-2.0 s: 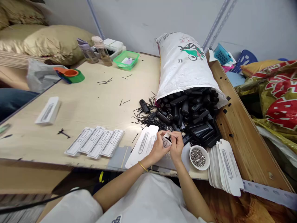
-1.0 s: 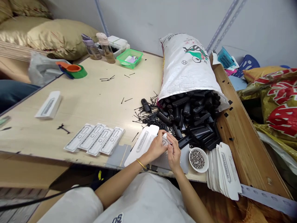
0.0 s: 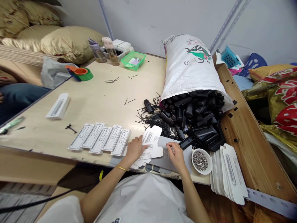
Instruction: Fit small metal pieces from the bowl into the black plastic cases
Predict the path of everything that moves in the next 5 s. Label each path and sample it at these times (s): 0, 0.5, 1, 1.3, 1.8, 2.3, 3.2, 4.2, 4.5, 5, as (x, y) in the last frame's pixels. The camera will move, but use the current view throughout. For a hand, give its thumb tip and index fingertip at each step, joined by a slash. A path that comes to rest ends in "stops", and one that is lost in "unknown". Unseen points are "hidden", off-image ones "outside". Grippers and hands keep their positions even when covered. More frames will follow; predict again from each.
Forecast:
white printed carton: hidden hidden hidden hidden hidden hidden hidden (148, 144) (151, 143) (160, 157)
black plastic case: hidden hidden (167, 119) (163, 122) (162, 137) (163, 139) (168, 143) hidden hidden hidden
small metal piece: hidden hidden hidden (201, 155) (175, 145) (175, 147) hidden hidden hidden hidden
left hand: (146, 145)/(142, 138) (148, 140)/(144, 138) (164, 116)/(168, 116) (160, 123)/(161, 120) (156, 128)/(159, 129) (156, 132)/(160, 131) (169, 141)/(166, 137) (147, 150)/(145, 137) (156, 147)/(155, 138) (166, 143)/(165, 133)
right hand: (169, 146)/(166, 147) (200, 152)/(198, 152) (202, 159)/(199, 159) (202, 156)/(201, 157) (177, 145)/(175, 146) (177, 147)/(175, 148) (189, 148)/(188, 148) (156, 144)/(158, 138) (160, 138)/(162, 139) (167, 140)/(165, 136)

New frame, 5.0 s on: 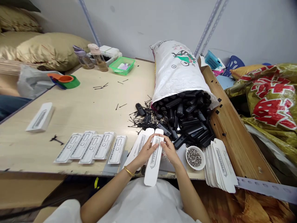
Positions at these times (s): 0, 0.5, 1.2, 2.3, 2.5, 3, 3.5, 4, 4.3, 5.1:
white printed carton: (154, 158) (158, 162) (157, 159) (155, 140) (161, 141) (161, 143) (161, 142) (101, 146) stops
black plastic case: hidden hidden hidden (154, 135) (161, 140) (162, 142) hidden hidden hidden hidden
left hand: (159, 144)/(158, 134) (161, 147)/(154, 133) (159, 156)/(160, 146) (160, 142)/(152, 130) (166, 145)/(159, 131) (164, 148)/(161, 135) (167, 146)/(162, 133) (113, 133)/(99, 127) (120, 144)/(112, 129) (167, 128)/(166, 129)
right hand: (160, 140)/(158, 137) (162, 135)/(162, 138) (157, 134)/(156, 138) (167, 131)/(166, 132) (177, 129)/(181, 121) (163, 137)/(163, 135) (164, 143)/(160, 139) (181, 142)/(180, 139) (201, 149)/(199, 148) (195, 152)/(194, 154)

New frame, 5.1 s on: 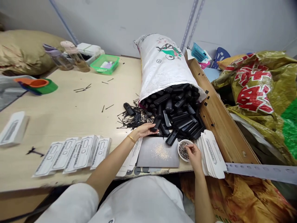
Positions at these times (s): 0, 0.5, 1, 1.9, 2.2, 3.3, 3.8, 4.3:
white printed carton: hidden hidden hidden hidden hidden (135, 158) (142, 156) (143, 163)
black plastic case: (156, 125) (150, 132) (152, 136) (145, 140) (151, 147) (151, 149) (151, 149) hidden
small metal piece: hidden hidden (179, 146) (158, 145) hidden hidden hidden hidden
left hand: (157, 125)/(157, 126) (154, 137)/(151, 129) (151, 134)/(153, 132) (146, 138)/(146, 136) (155, 147)/(152, 140) (140, 151)/(147, 147) (148, 147)/(146, 134) (149, 146)/(139, 133)
right hand: (186, 146)/(186, 148) (186, 153)/(184, 155) (180, 146)/(181, 146) (159, 145)/(158, 146) (172, 143)/(170, 143) (144, 135)/(147, 136) (153, 133)/(151, 133) (152, 136)/(152, 137)

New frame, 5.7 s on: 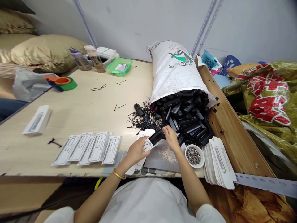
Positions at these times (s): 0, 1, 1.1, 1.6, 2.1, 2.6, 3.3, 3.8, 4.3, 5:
white printed carton: (147, 146) (160, 145) (158, 142) (150, 144) (100, 148) stops
black plastic case: (139, 110) (139, 110) (139, 110) (139, 110) (139, 110) (138, 112) (156, 139) stops
small metal piece: hidden hidden hidden hidden hidden (193, 151) (169, 144) (167, 147) (168, 149) hidden
left hand: (150, 150)/(151, 138) (164, 150)/(161, 135) (163, 148)/(157, 132) (154, 145)/(151, 136) (130, 124)/(133, 115) (141, 114)/(139, 107) (153, 135)/(153, 134) (154, 136)/(154, 135) (155, 137)/(155, 135) (152, 138)/(151, 134)
right hand: (162, 129)/(160, 132) (161, 138)/(160, 138) (158, 142)/(157, 142) (162, 148)/(162, 139) (192, 155)/(190, 155) (194, 152)/(193, 152) (169, 145)/(168, 145) (169, 147)/(166, 148) (170, 150)/(168, 150) (174, 151)/(173, 150)

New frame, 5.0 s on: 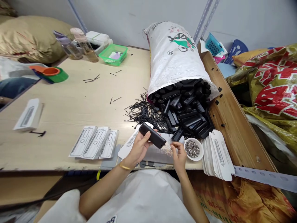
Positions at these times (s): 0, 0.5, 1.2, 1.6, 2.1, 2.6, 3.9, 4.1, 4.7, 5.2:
white printed carton: hidden hidden (139, 142) (149, 142) (150, 148) (151, 155) (151, 142) (147, 138) (158, 136) (157, 137)
black plastic case: (152, 136) (154, 133) (156, 146) (156, 146) (156, 146) hidden (159, 133) (151, 130) (158, 135) (156, 135)
left hand: (149, 133)/(148, 129) (153, 128)/(153, 127) (137, 144)/(134, 130) (148, 136)/(150, 132) (155, 139)/(151, 124) (158, 141)/(149, 127) (153, 147)/(157, 131) (150, 142)/(149, 126) (161, 140)/(157, 124) (160, 140)/(155, 125)
right hand: (172, 145)/(172, 144) (178, 143)/(177, 143) (142, 131)/(146, 130) (155, 127)/(159, 129) (159, 127)/(158, 126) (159, 127)/(160, 131) (164, 131)/(165, 123) (163, 125)/(161, 126) (176, 121)/(176, 123) (163, 134)/(163, 133)

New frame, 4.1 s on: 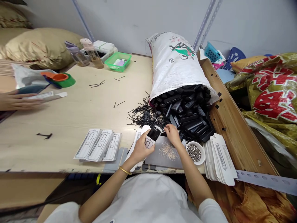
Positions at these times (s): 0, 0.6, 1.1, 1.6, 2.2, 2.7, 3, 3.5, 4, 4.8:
white printed carton: (150, 141) (160, 139) (160, 140) (157, 141) (132, 138) (108, 146) (105, 146) stops
black plastic case: (154, 133) (161, 138) (159, 139) hidden hidden hidden hidden hidden hidden hidden
black plastic case: hidden hidden hidden (161, 124) (161, 124) (161, 124) (161, 124) (162, 124) (150, 132) (151, 137)
small metal piece: hidden hidden hidden hidden hidden hidden hidden hidden (193, 148) (161, 145)
left hand: (153, 145)/(152, 130) (163, 143)/(159, 128) (162, 144)/(158, 129) (164, 145)/(156, 129) (138, 137)/(134, 127) (126, 132)/(122, 125) (124, 131)/(121, 124) (163, 123)/(167, 122) (153, 129)/(153, 128) (152, 133)/(152, 133)
right hand: (165, 129)/(163, 130) (178, 125)/(178, 126) (166, 137)/(166, 136) (161, 139)/(158, 139) (168, 146)/(165, 142) (194, 151)/(192, 150) (193, 151)/(191, 150) (194, 152)/(194, 154) (194, 149)/(192, 148) (163, 145)/(161, 146)

